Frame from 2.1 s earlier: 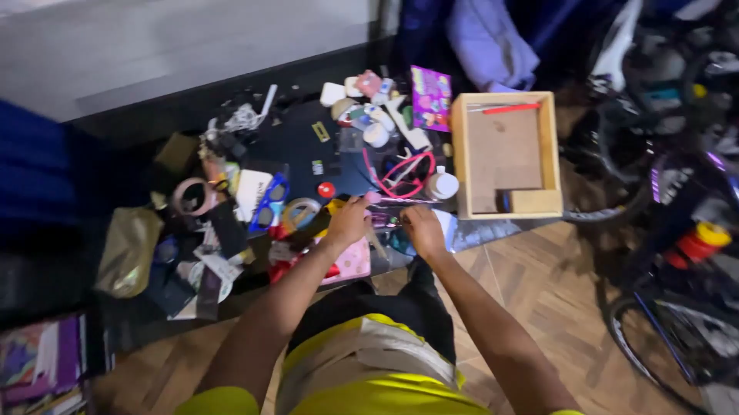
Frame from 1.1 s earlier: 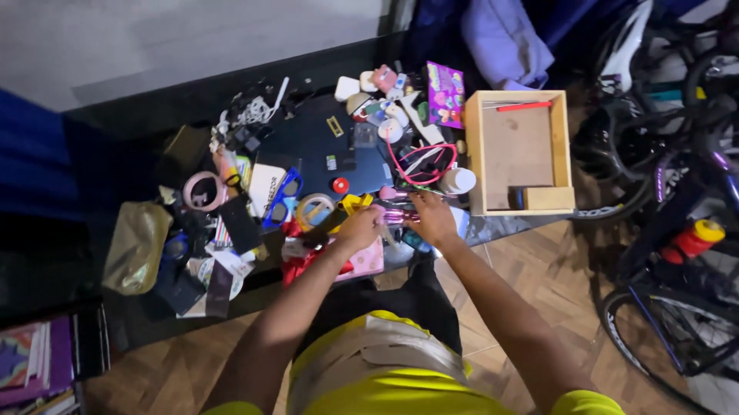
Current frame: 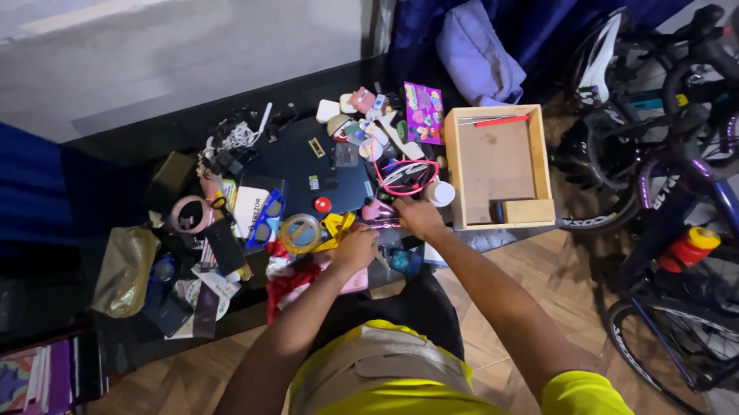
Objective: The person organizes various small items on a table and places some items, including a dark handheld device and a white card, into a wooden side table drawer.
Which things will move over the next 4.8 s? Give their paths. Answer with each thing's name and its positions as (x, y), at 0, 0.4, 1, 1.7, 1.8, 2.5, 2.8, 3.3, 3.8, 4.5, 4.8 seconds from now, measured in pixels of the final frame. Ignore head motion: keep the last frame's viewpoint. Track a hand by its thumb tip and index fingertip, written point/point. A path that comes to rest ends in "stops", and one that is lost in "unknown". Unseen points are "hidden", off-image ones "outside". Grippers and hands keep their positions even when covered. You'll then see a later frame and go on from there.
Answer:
white card with blue edge: (435, 252) (435, 252) (435, 252) (435, 252) (435, 252) (435, 252) (435, 252) (435, 252) (435, 252) (435, 252) (443, 234)
pink makeup brush: (381, 212) (409, 180) (528, 152) (531, 140) (531, 140) (535, 146) (528, 151) stops
pink makeup brush: (386, 206) (423, 181) (535, 152) (556, 138) (562, 140) (568, 172) (550, 157) (536, 149) stops
pink makeup brush: (383, 224) (383, 224) (398, 220) (489, 165) (492, 161) (521, 155) (525, 151) (513, 158) (522, 155) stops
left hand: (376, 245)/(380, 237) (379, 227)/(384, 221) (382, 222)/(386, 217) (494, 155)/(494, 155) (496, 149)/(496, 151) (521, 152)/(533, 150) (523, 147)/(529, 144) (515, 162)/(505, 164) (521, 164)/(506, 162) (384, 182)/(385, 177) (353, 226)/(356, 222)
right hand: (402, 220)/(399, 209) (420, 203)/(423, 188) (524, 150)/(530, 154) (551, 138)/(561, 134) (557, 142)/(566, 136) (564, 172)/(569, 162) (543, 157)/(552, 150) (545, 157)/(546, 151) (557, 171)/(560, 164) (457, 219)/(460, 218) (426, 245)/(461, 233)

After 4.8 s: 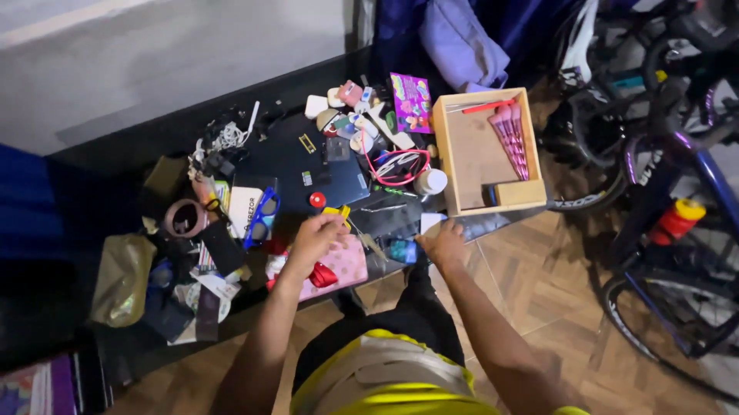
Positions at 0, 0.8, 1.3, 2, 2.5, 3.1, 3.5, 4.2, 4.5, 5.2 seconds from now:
white card with blue edge: (433, 224) (424, 220) (492, 171) (464, 192) (474, 177) (474, 177) (474, 177) (474, 177) hidden hidden
dark handheld device: hidden hidden (439, 220) (433, 215) (455, 218) (469, 184) (477, 186) (477, 175) (477, 187) (475, 183)
left hand: (340, 222)/(344, 217) (423, 228)/(414, 215) (433, 209)/(427, 200) (420, 203)/(415, 195) (444, 209)/(439, 191) (400, 228)/(401, 223) (377, 235)/(379, 229) (390, 223)/(389, 218) (391, 223)/(393, 217) (382, 228)/(383, 222)
right hand: (416, 235)/(450, 221) (431, 232)/(438, 217) (505, 174)/(503, 142) (469, 180)/(463, 172) (462, 212)/(455, 183) (469, 167)/(471, 158) (463, 183)/(462, 167) (476, 167)/(468, 158) (466, 174)/(456, 169) (453, 135)/(456, 148)

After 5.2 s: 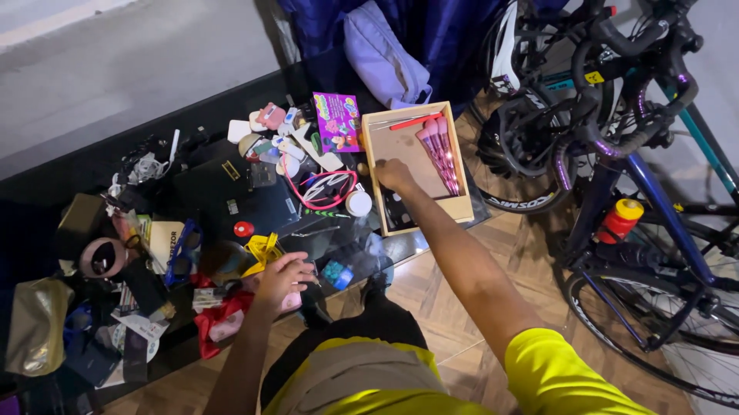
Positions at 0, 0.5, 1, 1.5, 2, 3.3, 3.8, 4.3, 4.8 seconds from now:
roll of clear yellowish tape: (225, 261) (225, 261) (225, 261) (225, 261) (225, 261) (225, 261) (217, 263) (221, 275) (277, 285)
translucent blue set square: hidden hidden hidden hidden hidden hidden hidden (206, 248) (286, 255)
left hand: (301, 261)/(305, 253) (298, 257)/(302, 251) (299, 259)/(303, 252) (298, 263)/(302, 255) (295, 265)/(298, 256) (211, 317)/(206, 308) (174, 340)/(178, 328) (197, 296)/(193, 282) (266, 278)/(262, 281)
right hand: (373, 159)/(383, 170) (376, 168)/(378, 175) (380, 183)/(380, 178) (386, 211)/(387, 193) (389, 207)/(386, 187) (260, 287)/(260, 276) (212, 279)/(224, 249) (225, 277)/(232, 275) (279, 272)/(284, 273)

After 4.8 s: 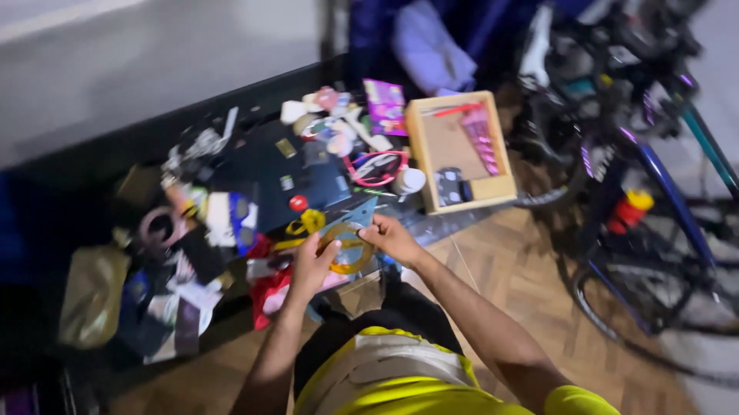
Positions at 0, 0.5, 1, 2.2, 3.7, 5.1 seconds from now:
roll of clear yellowish tape: (345, 248) (413, 213) (421, 210) (418, 202) (439, 147) (444, 151)
translucent blue set square: (357, 218) (472, 173) (455, 128) (445, 144) (440, 141) (440, 141)
left hand: (341, 237)/(334, 242) (410, 210)/(408, 203) (415, 204)/(415, 202) (410, 197)/(408, 189) (434, 188)/(428, 183) (343, 242)/(340, 236)
right hand: (355, 231)/(359, 232) (487, 173)/(486, 181) (464, 123)/(470, 118) (451, 145)/(441, 134) (444, 141)/(441, 129) (445, 157)/(441, 132)

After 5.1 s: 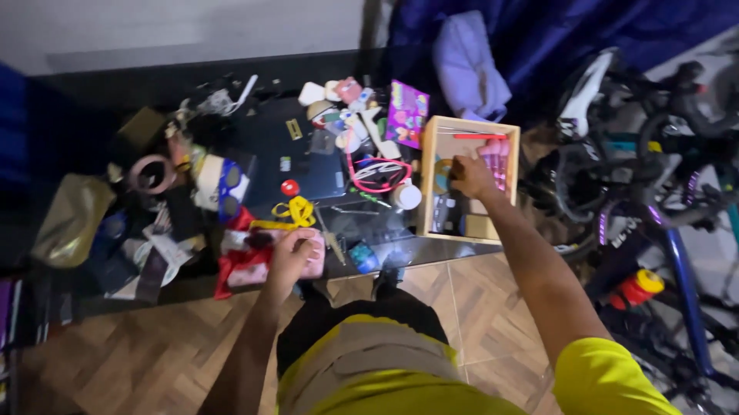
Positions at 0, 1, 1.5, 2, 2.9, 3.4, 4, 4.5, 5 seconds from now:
white card with blue edge: hidden hidden hidden hidden (397, 210) (397, 209) (422, 205) hidden hidden
dark handheld device: (446, 216) (443, 203) (446, 201) (453, 197) (398, 191) (397, 193) (428, 198) (445, 210) (440, 213)
roll of clear yellowish tape: (449, 176) (453, 172) (453, 172) (453, 172) (442, 192) (443, 197) hidden hidden hidden
left hand: (312, 241)/(313, 234) (455, 213)/(437, 204) (461, 208)/(443, 202) (450, 204)/(435, 188) (399, 194)/(392, 202) (402, 196)/(396, 200) (429, 193)/(425, 191) (427, 210)/(424, 204) (408, 224)/(411, 218)
right hand: (449, 182)/(454, 156) (445, 198)/(453, 193) (443, 197)/(453, 191) (463, 192)/(463, 187) (444, 189)/(444, 169) (445, 198)/(444, 177) (447, 186)/(443, 160) (448, 200)/(440, 185) (442, 199)/(434, 191)

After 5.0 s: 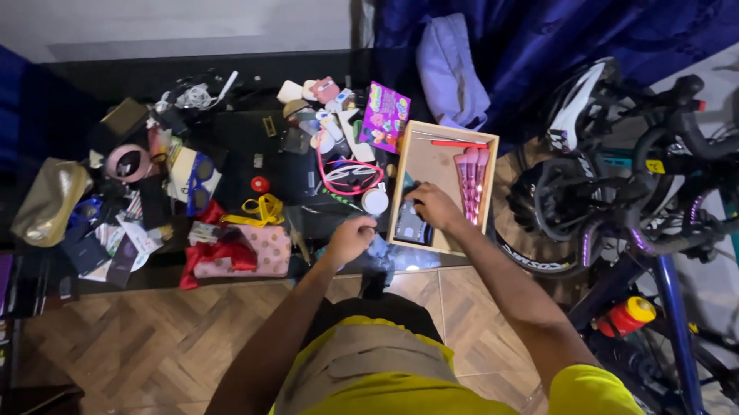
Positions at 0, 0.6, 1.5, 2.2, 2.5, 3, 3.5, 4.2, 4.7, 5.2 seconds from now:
green and black patterned tool: hidden hidden (331, 204) (309, 229) (363, 235) (363, 240) (336, 240) (470, 213) (422, 179) (423, 172)
slim silver metal tool: (323, 211) (323, 211) (323, 211) (316, 222) (329, 219) (345, 212) (335, 215) (347, 220) (347, 226) (341, 222)
left hand: (371, 231)/(376, 225) (337, 234)/(342, 228) (199, 263)/(208, 256) (303, 229)/(306, 225) (321, 231)/(324, 233) (350, 218)/(352, 217) (332, 233)/(334, 233) (333, 225)/(345, 227) (345, 227)/(347, 224) (340, 224)/(343, 222)
right hand: (411, 208)/(404, 199) (416, 207)/(408, 204) (322, 219)/(325, 210) (301, 243)/(306, 234) (360, 247)/(362, 245) (358, 246)/(367, 238) (340, 243)/(336, 260) (462, 212)/(469, 214) (425, 161)/(424, 160) (427, 151)/(424, 151)

